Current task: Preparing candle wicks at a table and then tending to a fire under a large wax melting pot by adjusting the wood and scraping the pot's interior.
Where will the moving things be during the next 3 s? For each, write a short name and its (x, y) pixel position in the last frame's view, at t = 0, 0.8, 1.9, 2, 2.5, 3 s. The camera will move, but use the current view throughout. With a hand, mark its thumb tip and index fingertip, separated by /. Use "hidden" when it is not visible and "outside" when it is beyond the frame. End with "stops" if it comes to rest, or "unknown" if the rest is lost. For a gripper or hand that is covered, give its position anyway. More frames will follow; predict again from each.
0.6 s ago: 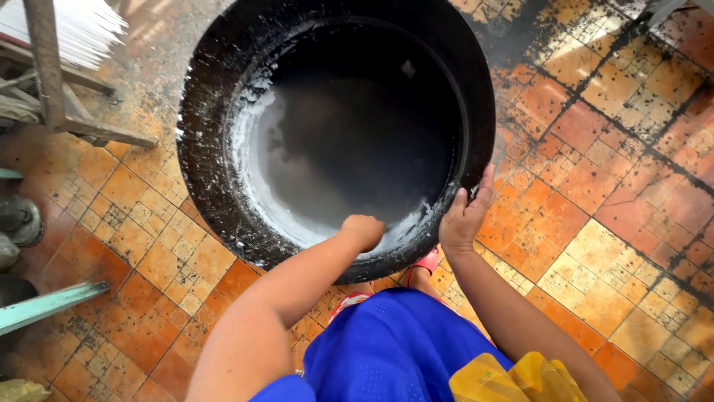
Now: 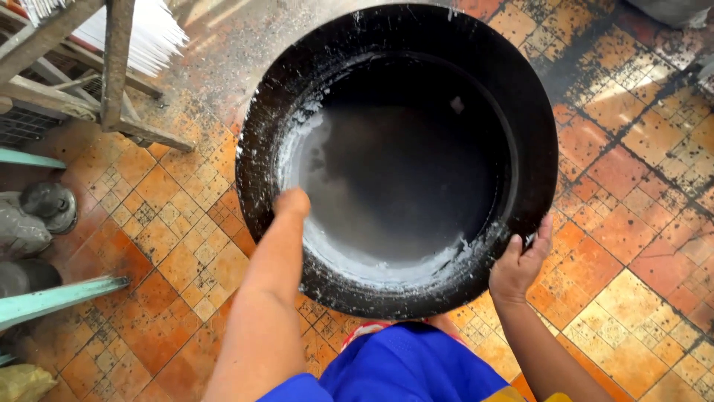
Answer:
small wax-coated scraper: hidden hidden (288, 124) (282, 112) (294, 87) (281, 97)
left hand: (300, 198)/(300, 205) (295, 152)/(301, 148) (294, 124)/(298, 127) (287, 116)/(296, 111) (299, 102)/(318, 83) (288, 103)/(293, 109)

